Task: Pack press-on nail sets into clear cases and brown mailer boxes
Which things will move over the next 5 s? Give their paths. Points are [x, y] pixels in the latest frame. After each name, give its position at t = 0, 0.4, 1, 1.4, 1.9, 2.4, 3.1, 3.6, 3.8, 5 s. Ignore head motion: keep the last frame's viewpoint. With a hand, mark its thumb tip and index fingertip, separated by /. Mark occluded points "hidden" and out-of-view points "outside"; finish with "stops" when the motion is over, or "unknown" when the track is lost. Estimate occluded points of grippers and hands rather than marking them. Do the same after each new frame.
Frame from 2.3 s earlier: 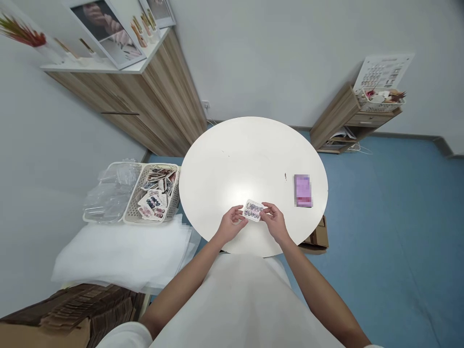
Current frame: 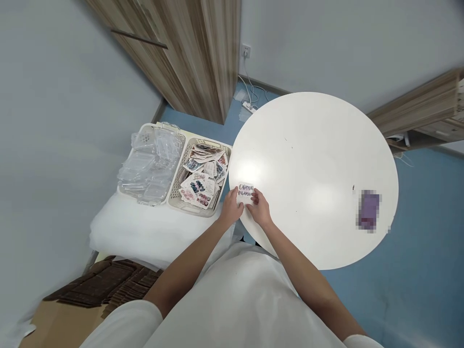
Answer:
clear hinged plastic case: hidden hidden hidden hidden hidden [142, 165] [171, 199] [247, 246] [278, 252] [333, 247]
left hand: [241, 202]/[239, 186] [242, 204]/[238, 187] [221, 237]/[216, 222] [177, 241]/[170, 226] [136, 188]/[126, 177] [139, 173]/[130, 164] [168, 212]/[154, 194] [238, 251]/[237, 229] [269, 258]/[275, 239] [331, 249]/[326, 230]
right hand: [248, 205]/[254, 189] [248, 208]/[254, 189] [244, 220]/[245, 202] [186, 225]/[183, 211] [152, 171]/[157, 160] [151, 164]/[154, 156] [186, 206]/[190, 195] [263, 253]/[268, 233] [289, 258]/[289, 236] [338, 266]/[341, 249]

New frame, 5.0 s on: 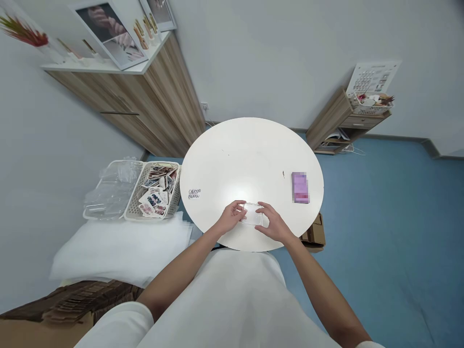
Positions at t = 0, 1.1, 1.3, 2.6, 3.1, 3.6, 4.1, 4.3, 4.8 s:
clear hinged plastic case: [252, 214] [248, 215] [251, 208] [243, 212] [245, 213] [245, 212] [249, 202] stops
left hand: [247, 214]/[247, 203] [242, 230]/[245, 205] [243, 232]/[243, 205] [240, 230]/[239, 207] [241, 231]/[239, 211] [240, 233]/[237, 218] [244, 221]/[242, 208] [245, 219]/[242, 206] [234, 223]/[233, 210]
right hand: [259, 228]/[257, 213] [256, 218]/[256, 209] [260, 204]/[257, 205] [251, 224]/[253, 213] [252, 227]/[252, 216] [252, 230]/[256, 220] [253, 219]/[256, 210] [254, 216]/[255, 207] [258, 215]/[262, 207]

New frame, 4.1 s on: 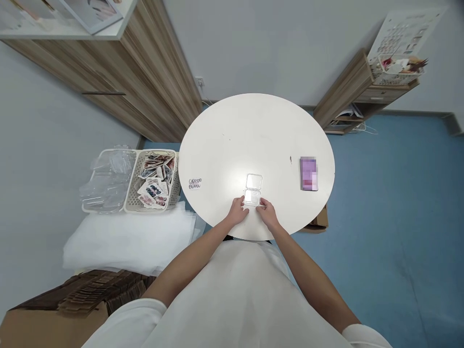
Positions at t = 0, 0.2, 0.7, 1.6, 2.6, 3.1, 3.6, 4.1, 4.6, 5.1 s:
press-on nail card: [195, 184] [195, 184] [195, 184] [196, 184] [203, 188] [235, 199] [253, 195] stops
left hand: [248, 211]/[246, 197] [249, 208]/[246, 195] [238, 212]/[236, 199] [190, 192]/[191, 178] [199, 196]/[200, 181] [229, 207]/[232, 190] [247, 204]/[248, 189] [246, 204]/[248, 189] [248, 206]/[246, 188] [244, 201]/[243, 193]
right hand: [258, 208]/[260, 198] [259, 206]/[260, 196] [263, 205]/[267, 195] [201, 190]/[203, 178] [209, 196]/[211, 180] [240, 207]/[242, 191] [257, 204]/[258, 189] stops

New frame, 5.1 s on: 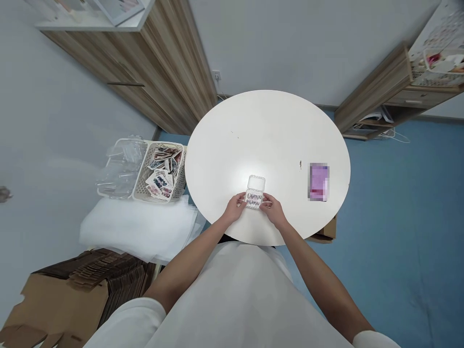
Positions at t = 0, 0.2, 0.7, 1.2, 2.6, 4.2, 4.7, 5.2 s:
press-on nail card: [254, 200] [251, 203] [245, 207] [246, 206] [257, 203] [199, 185] [195, 175] [195, 174]
clear hinged plastic case: [254, 192] [252, 196] [248, 197] [246, 205] [257, 203] [199, 184] [194, 175] [195, 174]
left hand: [245, 203]/[246, 194] [243, 206]/[244, 197] [234, 211]/[238, 199] [234, 209]/[239, 198] [249, 210]/[243, 219] [190, 189]/[196, 188] [187, 182]/[190, 179] unknown
right hand: [261, 206]/[262, 194] [260, 208]/[261, 197] [258, 197]/[257, 190] [259, 201]/[255, 197] [265, 211]/[268, 207] [202, 192]/[209, 185] [197, 183]/[205, 176] [206, 200]/[212, 189]

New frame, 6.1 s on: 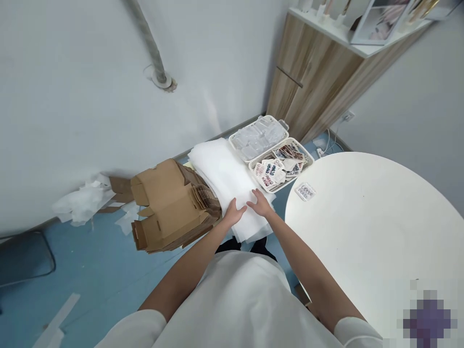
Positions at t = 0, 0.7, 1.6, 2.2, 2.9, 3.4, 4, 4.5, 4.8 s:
white foam wrap sheet: [229, 184] [226, 179] [225, 179] [226, 179] [237, 186] [230, 186] [258, 197] [328, 245] [361, 259]
right hand: [248, 203]/[252, 191] [252, 197]/[247, 190] [245, 199]/[238, 195] [249, 185]/[248, 186] [278, 193]/[277, 187] [256, 201]/[258, 200] [309, 209]/[307, 201] [374, 277]/[368, 265] [391, 307]/[393, 293]

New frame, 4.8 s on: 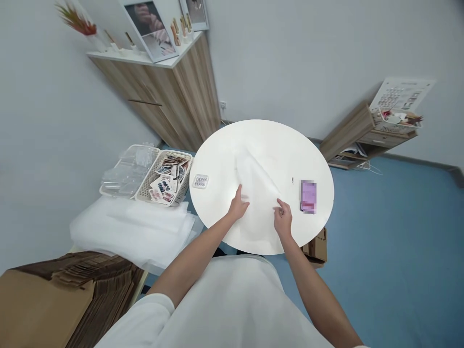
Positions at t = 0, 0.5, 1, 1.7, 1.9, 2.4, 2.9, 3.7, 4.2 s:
press-on nail card: [201, 182] [201, 182] [201, 182] [201, 182] [201, 182] [207, 185] hidden hidden [256, 209]
clear hinged plastic case: [201, 182] [201, 182] [201, 182] [201, 182] [201, 182] [207, 185] [251, 208] [255, 210] [256, 209]
left hand: [248, 204]/[239, 186] [245, 214]/[245, 202] [246, 209]/[246, 197] [200, 193]/[194, 183] [194, 189]/[191, 182] [200, 191]/[202, 186] [243, 218]/[243, 209] [247, 225]/[248, 212] [240, 230]/[244, 223]
right hand: [279, 209]/[277, 200] [269, 214]/[270, 204] [271, 206]/[273, 197] [218, 198]/[220, 190] [208, 196]/[211, 188] [212, 198]/[214, 189] [259, 224]/[256, 214] [261, 232]/[259, 220] [261, 229]/[258, 230]

